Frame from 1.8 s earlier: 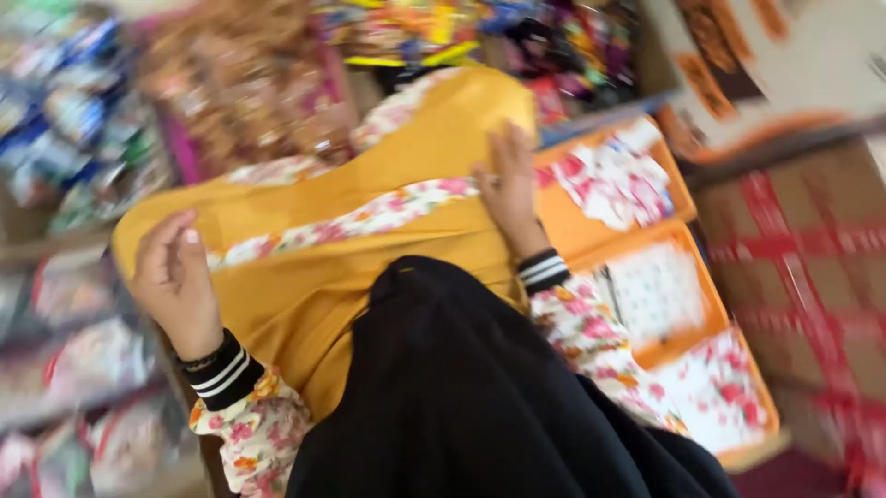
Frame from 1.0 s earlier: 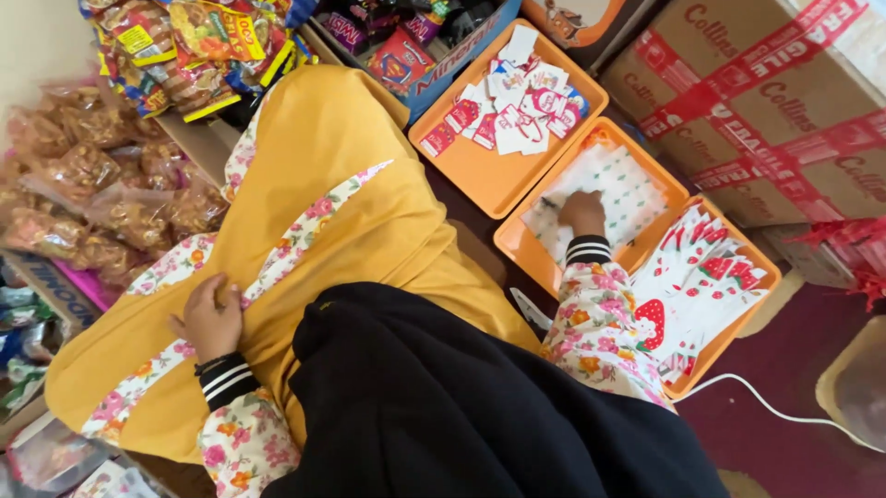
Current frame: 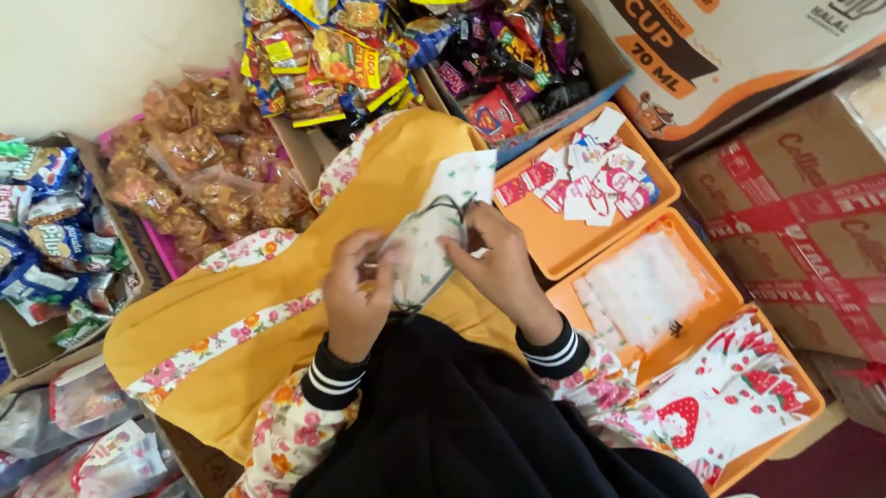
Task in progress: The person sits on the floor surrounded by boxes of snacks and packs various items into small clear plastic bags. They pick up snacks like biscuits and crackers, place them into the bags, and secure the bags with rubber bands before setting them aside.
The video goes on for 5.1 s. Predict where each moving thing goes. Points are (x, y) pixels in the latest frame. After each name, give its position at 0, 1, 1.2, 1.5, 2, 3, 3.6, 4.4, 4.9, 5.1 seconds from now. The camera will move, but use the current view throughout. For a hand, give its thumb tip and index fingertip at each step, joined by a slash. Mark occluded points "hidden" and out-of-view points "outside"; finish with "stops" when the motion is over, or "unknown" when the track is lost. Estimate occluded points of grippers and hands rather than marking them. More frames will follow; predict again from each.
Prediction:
green-patterned drawstring bag: (435, 228) (347, 70) (339, 82) (292, 79) (237, 70) (246, 145) (157, 182) (186, 187) (209, 184) (223, 188)
red Superman snack packet: (494, 116) (494, 116) (479, 108) (502, 61) (407, 114) (317, 161) (119, 183) (141, 185) hidden hidden
red and yellow snack packet: hidden hidden hidden hidden hidden hidden (244, 141) (231, 121) (8, 157) (60, 192)
left hand: (391, 254)/(378, 232) (308, 135)/(337, 98) (302, 140)/(318, 97) (291, 146)/(264, 90) (290, 151)/(270, 95) (301, 215)/(284, 143) (195, 238)/(146, 172) (215, 234)/(169, 176) (251, 222)/(208, 156) (290, 221)/(261, 159)
right hand: (444, 242)/(461, 234) (482, 118)/(502, 117) (494, 120)/(507, 117) (516, 96)/(527, 78) (417, 189)/(451, 124) (333, 199)/(347, 178) (372, 114)/(379, 103) (341, 138)/(347, 133) (348, 175)/(349, 159) (335, 203)/(334, 198)

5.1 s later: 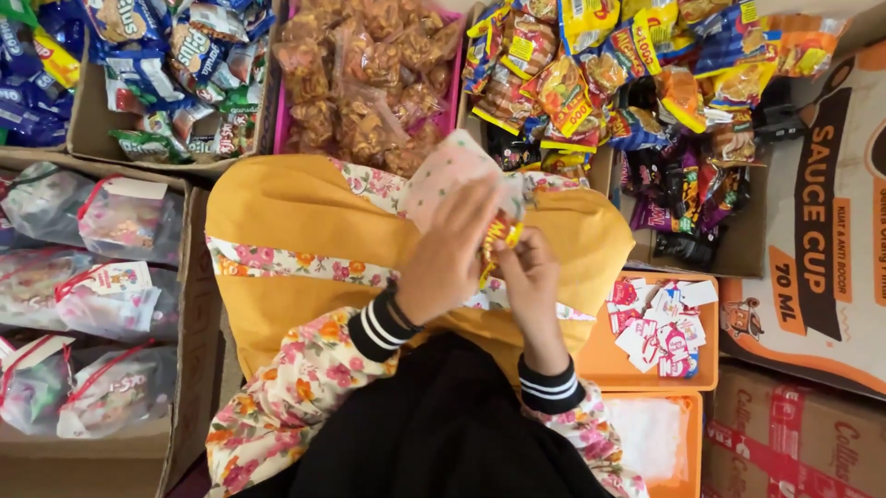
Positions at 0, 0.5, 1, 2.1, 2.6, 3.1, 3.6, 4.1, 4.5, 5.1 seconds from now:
green-patterned drawstring bag: (454, 187) (451, 194) (467, 209) (415, 209) (411, 181) (409, 183) (376, 205) (303, 233) (283, 226) (327, 207)
red and yellow snack packet: (498, 238) (439, 201) hidden (216, 201) (208, 122) (129, 147) outside outside outside outside
small green, white and red snack packet: hidden hidden hidden hidden hidden hidden (303, 204) (277, 216) (262, 223) (311, 200)
left hand: (472, 244)/(506, 189) (479, 281)/(522, 245) (461, 258)/(500, 211) (287, 154)/(300, 120) (236, 128)/(209, 126) (200, 119)/(191, 110) (279, 210)/(292, 191) (286, 249)/(291, 224) (89, 133)/(87, 121) (42, 128)/(63, 133)
right hand: (503, 243)/(504, 236) (481, 233)/(477, 223) (470, 259)/(467, 210) (458, 180)/(444, 166) (452, 163)/(441, 152) (454, 164)/(445, 152) (410, 180)/(400, 174) (342, 201)/(333, 195) (320, 195)/(314, 190) (358, 190)/(356, 184)

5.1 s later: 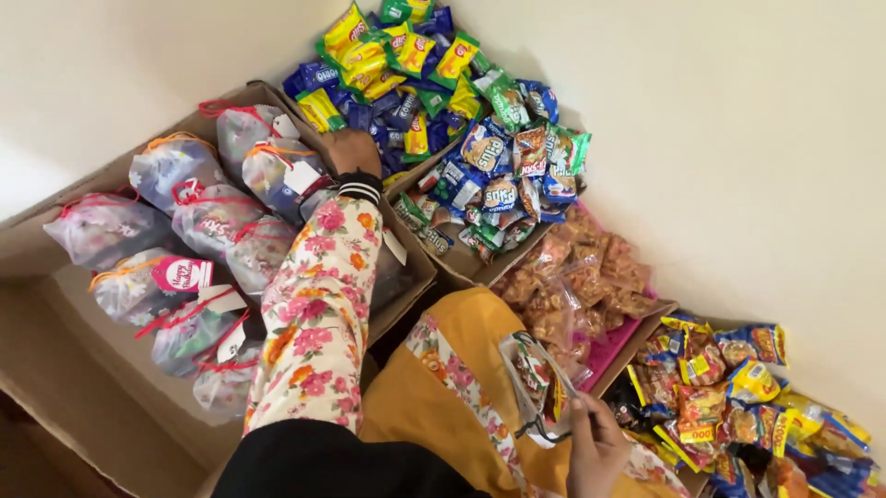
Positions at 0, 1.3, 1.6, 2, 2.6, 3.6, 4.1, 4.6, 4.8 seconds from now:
green-patterned drawstring bag: (537, 387) outside outside outside outside outside outside outside outside
left hand: (355, 143)/(361, 154) outside outside outside outside outside outside outside outside
right hand: (579, 403)/(576, 394) outside outside outside outside outside outside outside outside

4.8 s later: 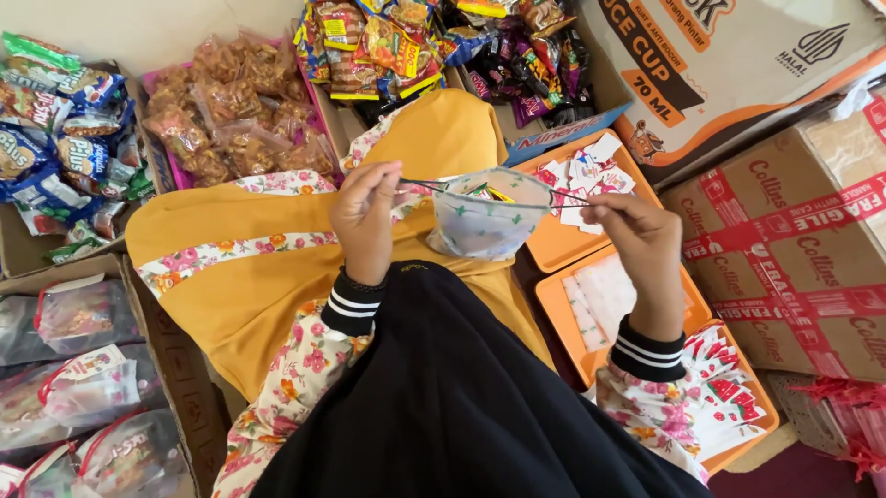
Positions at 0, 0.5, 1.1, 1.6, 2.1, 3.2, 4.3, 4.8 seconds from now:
small paper gift tag: hidden hidden hidden (572, 205) (599, 205) (526, 203) (543, 207) (515, 211)
left hand: (393, 172)/(397, 162) (320, 165)/(320, 150) (537, 209)/(533, 206) (529, 212)/(527, 211) (524, 201)/(522, 197) (528, 203)/(527, 202) (377, 188)/(391, 196) (357, 173)/(371, 204)
right hand: (598, 211)/(586, 198) (602, 219)/(596, 206) (593, 215)/(586, 206) (557, 220)/(566, 210) (609, 197)/(617, 186) (529, 212)/(527, 207) (587, 170)/(579, 174) (596, 188)/(577, 164)

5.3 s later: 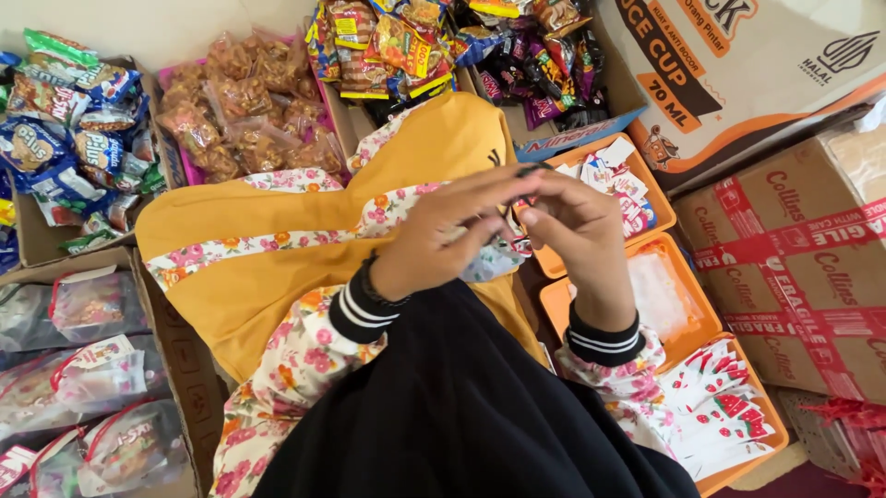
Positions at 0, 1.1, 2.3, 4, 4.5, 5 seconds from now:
green-patterned drawstring bag: (491, 249) (474, 225) (475, 219) outside outside outside
small paper gift tag: (515, 228) hidden (483, 186) outside outside outside
left hand: (501, 216)/(534, 177) (456, 185)/(454, 142) (473, 223)/(461, 190) outside outside (242, 300)/(247, 288)
right hand: (522, 217)/(519, 189) (548, 218)/(526, 225) (554, 175)/(540, 154) unknown

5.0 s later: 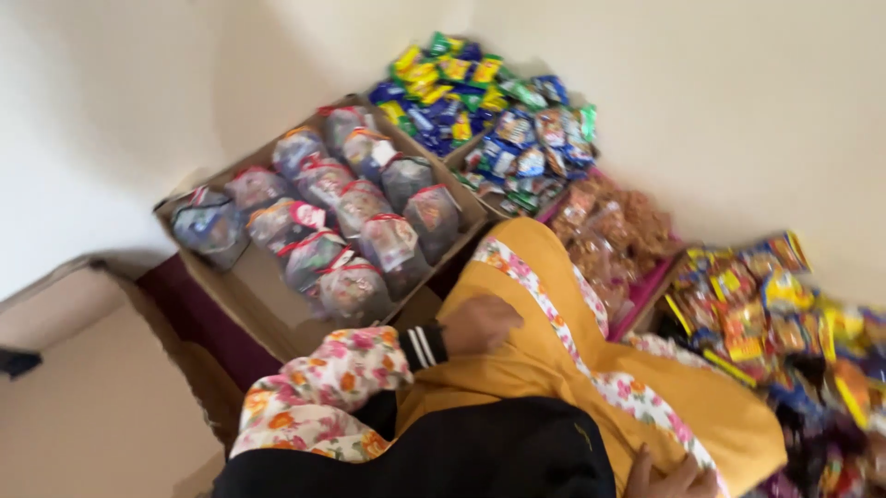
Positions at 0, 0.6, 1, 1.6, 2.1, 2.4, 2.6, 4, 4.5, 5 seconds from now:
clear bag with orange drawstring: hidden outside outside outside outside outside outside (760, 374) (769, 392) (765, 456)
purple and black Twistko snack packet: hidden hidden hidden hidden hidden hidden hidden (808, 490) outside outside
left hand: (510, 324)/(521, 324) (569, 344)/(572, 335) (573, 343)/(578, 334) (578, 348)/(581, 339) (583, 352)/(586, 344) (666, 420)/(667, 421) outside (789, 353)/(847, 351) (809, 396)/(870, 375) (779, 461)/(857, 487)
right hand: (644, 447)/(689, 454) outside outside outside outside outside outside (761, 467)/(778, 464) outside outside

